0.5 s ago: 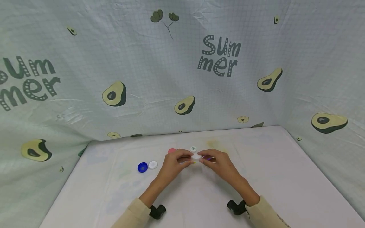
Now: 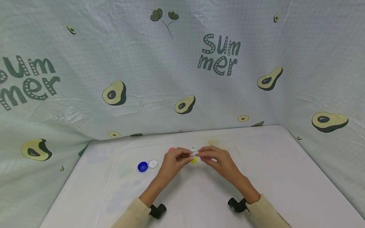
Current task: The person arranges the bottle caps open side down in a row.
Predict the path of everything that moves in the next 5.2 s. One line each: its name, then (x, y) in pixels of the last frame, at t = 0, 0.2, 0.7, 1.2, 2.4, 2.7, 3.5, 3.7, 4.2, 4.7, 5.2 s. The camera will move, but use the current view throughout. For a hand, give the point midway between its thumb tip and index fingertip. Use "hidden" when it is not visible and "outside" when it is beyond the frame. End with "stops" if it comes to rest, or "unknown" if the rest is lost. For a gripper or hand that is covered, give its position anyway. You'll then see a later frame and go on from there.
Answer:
white bottle cap: (195, 154) (195, 155) (196, 159) (195, 156) (183, 155) (178, 155) (166, 161) (162, 163) (156, 165) (153, 170) (152, 172)
left hand: (191, 157) (191, 157) (190, 156) (191, 156) (179, 156) (174, 156) (161, 161) (158, 163) (152, 165) (148, 172) (148, 175)
right hand: (198, 158) (197, 158) (196, 160) (195, 158) (182, 156) (178, 156) (165, 162) (162, 164) (156, 165) (152, 170) (153, 173)

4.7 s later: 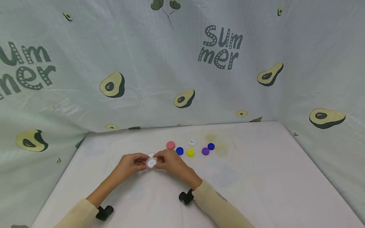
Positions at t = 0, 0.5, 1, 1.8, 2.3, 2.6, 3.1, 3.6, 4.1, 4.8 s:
yellow bottle cap: (190, 153) (190, 153) (190, 153) (190, 153) (190, 153) (190, 153) (190, 153) (192, 152) (192, 152) (192, 145)
left hand: (146, 164) (146, 167) (147, 167) (161, 161) (177, 160) (180, 157) (185, 152) (187, 153) (188, 152) (188, 145)
right hand: (151, 163) (151, 166) (152, 166) (184, 161) (203, 158) (197, 156) (193, 154) (193, 152) (191, 152) (190, 146)

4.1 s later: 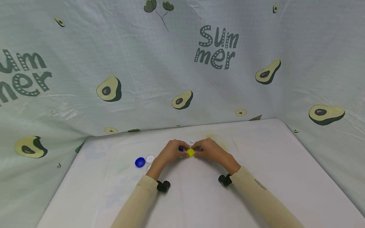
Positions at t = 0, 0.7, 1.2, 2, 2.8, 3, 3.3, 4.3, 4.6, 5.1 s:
yellow bottle cap: (190, 153) (190, 146) (188, 146) (189, 145) (189, 145) (189, 145) (190, 144) (187, 148) (185, 148) (181, 150)
left hand: (187, 152) (187, 146) (185, 147) (183, 144) (184, 146) (185, 146) (185, 145) (183, 148) (181, 149) (177, 150)
right hand: (191, 152) (189, 146) (187, 146) (189, 146) (188, 144) (189, 143) (189, 145) (187, 148) (186, 149) (181, 150)

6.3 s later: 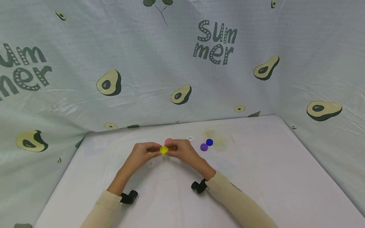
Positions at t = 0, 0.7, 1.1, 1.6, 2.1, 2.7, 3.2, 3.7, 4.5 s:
left hand: (159, 152) (155, 153) (154, 151) (154, 153) (155, 153) (167, 151) (175, 150) stops
right hand: (163, 151) (159, 151) (158, 150) (158, 152) (161, 152) (186, 148) (196, 148) (185, 147) (180, 147)

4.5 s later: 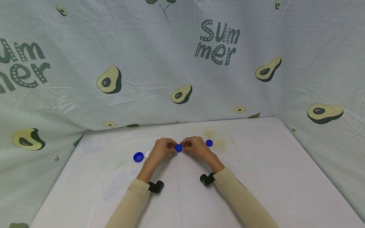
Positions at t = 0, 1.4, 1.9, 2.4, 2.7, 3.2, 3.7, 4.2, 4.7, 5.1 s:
small blue bottle cap: (179, 148) (179, 150) (179, 149) (180, 145) (181, 143) (182, 140) stops
left hand: (175, 149) (176, 150) (175, 150) (177, 146) (178, 144) (178, 141) stops
right hand: (179, 148) (179, 149) (179, 149) (180, 145) (181, 143) (182, 140) stops

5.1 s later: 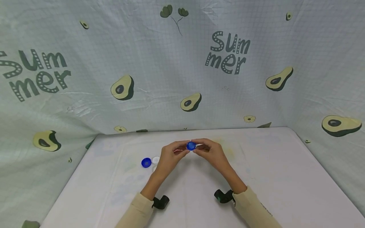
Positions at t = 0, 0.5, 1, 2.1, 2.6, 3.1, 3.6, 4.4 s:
small blue bottle cap: (191, 146) (188, 148) (182, 151) (178, 155) (174, 158) (172, 159) (170, 163) (167, 164)
left hand: (187, 147) (185, 149) (178, 151) (173, 155) (171, 157) (168, 160) (166, 164) (163, 164)
right hand: (191, 147) (188, 149) (182, 152) (176, 155) (174, 158) (171, 159) (170, 164) (167, 164)

